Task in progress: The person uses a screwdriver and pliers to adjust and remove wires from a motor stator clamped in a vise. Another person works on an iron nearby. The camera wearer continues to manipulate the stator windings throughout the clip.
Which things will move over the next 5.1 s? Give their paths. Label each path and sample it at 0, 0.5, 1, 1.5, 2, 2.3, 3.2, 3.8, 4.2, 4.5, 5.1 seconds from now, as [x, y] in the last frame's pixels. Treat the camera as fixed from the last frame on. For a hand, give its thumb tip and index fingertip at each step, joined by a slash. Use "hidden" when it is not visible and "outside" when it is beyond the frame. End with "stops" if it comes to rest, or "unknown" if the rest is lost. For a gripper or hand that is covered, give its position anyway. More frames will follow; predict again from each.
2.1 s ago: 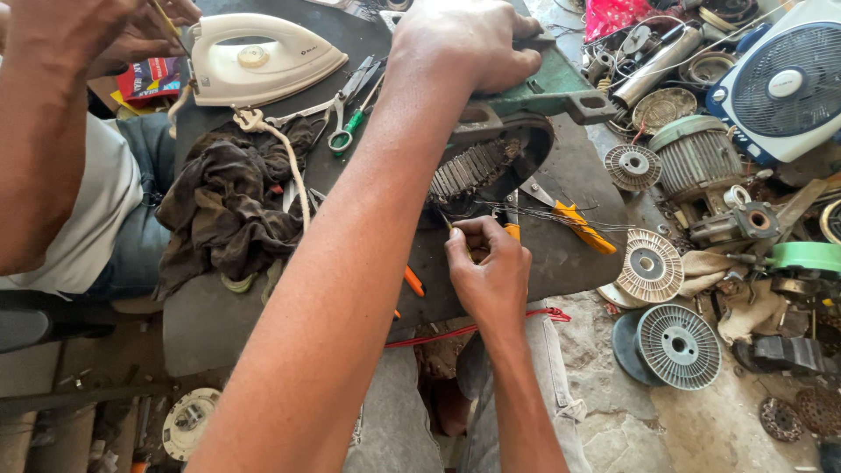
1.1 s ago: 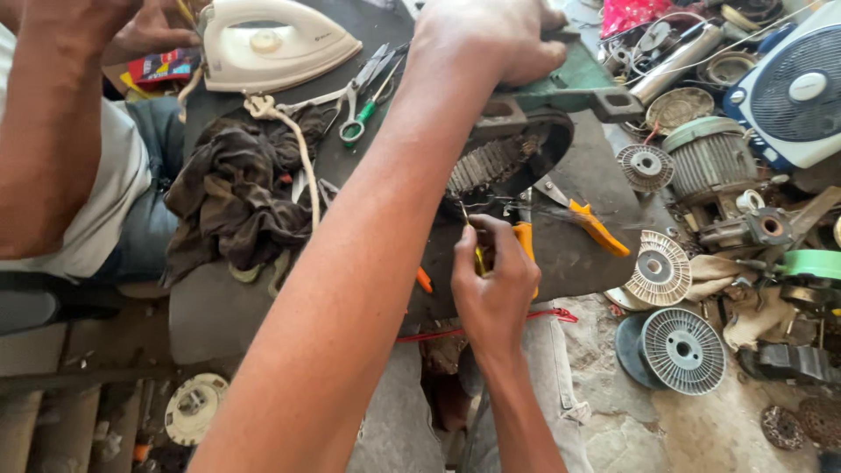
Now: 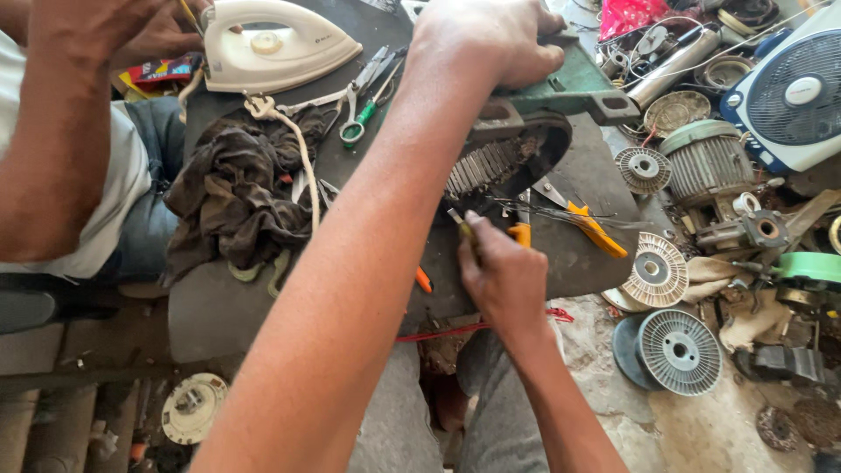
small yellow-handled screwdriver: [465, 230] [471, 249] [467, 241] [473, 242] [454, 233] [450, 236] [467, 241] [452, 232] [498, 246] [459, 244] [460, 250]
left hand: [553, 59]/[556, 24] [557, 62]/[558, 17] [557, 59]/[563, 19] [555, 57]/[560, 19] [552, 50]/[529, 36] [545, 53]/[557, 12] [547, 56]/[557, 21] stops
right hand: [461, 238]/[469, 214] [462, 236]/[467, 217] [459, 224]/[462, 211] [461, 224]/[465, 210] [452, 225]/[460, 212] [446, 221]/[457, 214] [456, 223]/[461, 219] [445, 223]/[462, 215] [487, 229]/[504, 219] [453, 230]/[461, 217] [456, 232]/[463, 217]

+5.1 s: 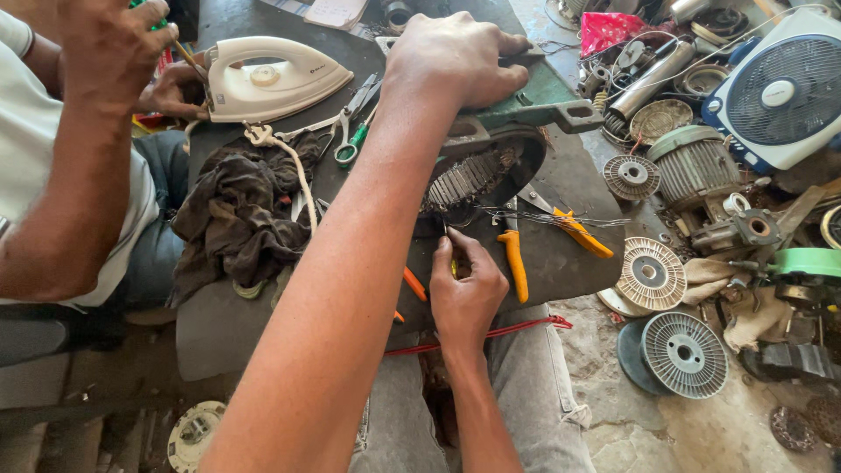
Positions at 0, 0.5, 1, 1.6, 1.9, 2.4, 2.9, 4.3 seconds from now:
small yellow-handled screwdriver: [452, 256] [460, 260] [467, 251] [469, 246] [464, 246] [456, 249] [456, 239] [455, 190]
right hand: [446, 240]/[453, 226] [451, 242]/[456, 233] [458, 234]/[464, 225] [456, 233]/[460, 224] [456, 233]/[460, 227] [450, 234]/[457, 226] [447, 220]/[453, 223] [449, 198]/[457, 191]

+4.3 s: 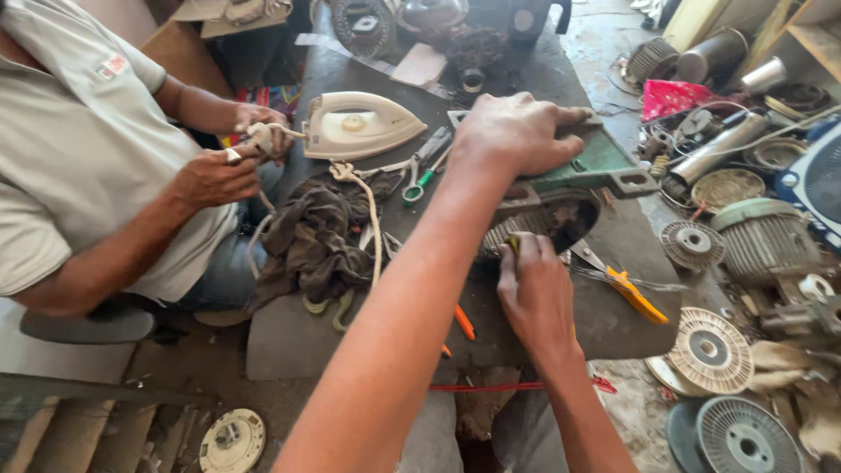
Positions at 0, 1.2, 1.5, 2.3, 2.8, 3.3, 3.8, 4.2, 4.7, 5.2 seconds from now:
small yellow-handled screwdriver: [513, 243] [536, 264] [567, 284] [612, 325] [663, 341] [516, 270] [527, 263] [565, 298] [647, 291] [598, 349]
right hand: [506, 249]/[514, 244] [517, 258]/[521, 259] [532, 281]/[532, 285] [577, 308]/[576, 307] [651, 314]/[648, 308] [501, 264]/[508, 253] [514, 252]/[521, 245] [537, 285]/[536, 279] [628, 270]/[638, 275] [575, 310]/[581, 293]

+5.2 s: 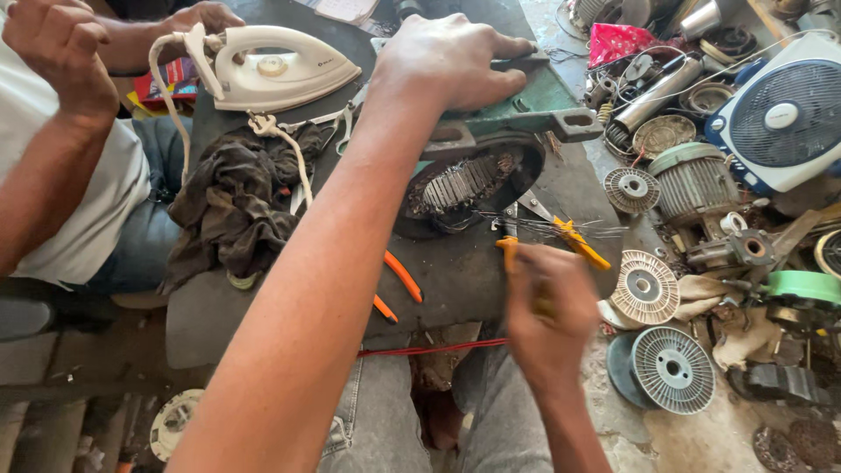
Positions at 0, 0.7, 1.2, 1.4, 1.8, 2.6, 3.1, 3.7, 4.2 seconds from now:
small yellow-handled screwdriver: [543, 300] [460, 206] [461, 212] [469, 230] [465, 264] [457, 253] [449, 254] [444, 253] [464, 258]
left hand: [517, 81]/[528, 44] [524, 78]/[531, 45] [526, 79]/[534, 47] [522, 81]/[527, 56] [534, 82]/[534, 46] [533, 82]/[537, 44] [530, 80]/[536, 42] [524, 80]/[529, 39] [519, 78]/[512, 44]
right hand: [519, 261]/[525, 244] [437, 223]/[455, 215] [438, 225]/[458, 222] [449, 223]/[457, 212] [458, 254]/[465, 237] [451, 244]/[462, 228] [442, 241]/[449, 229] [439, 246]/[445, 228] [452, 250]/[463, 223]

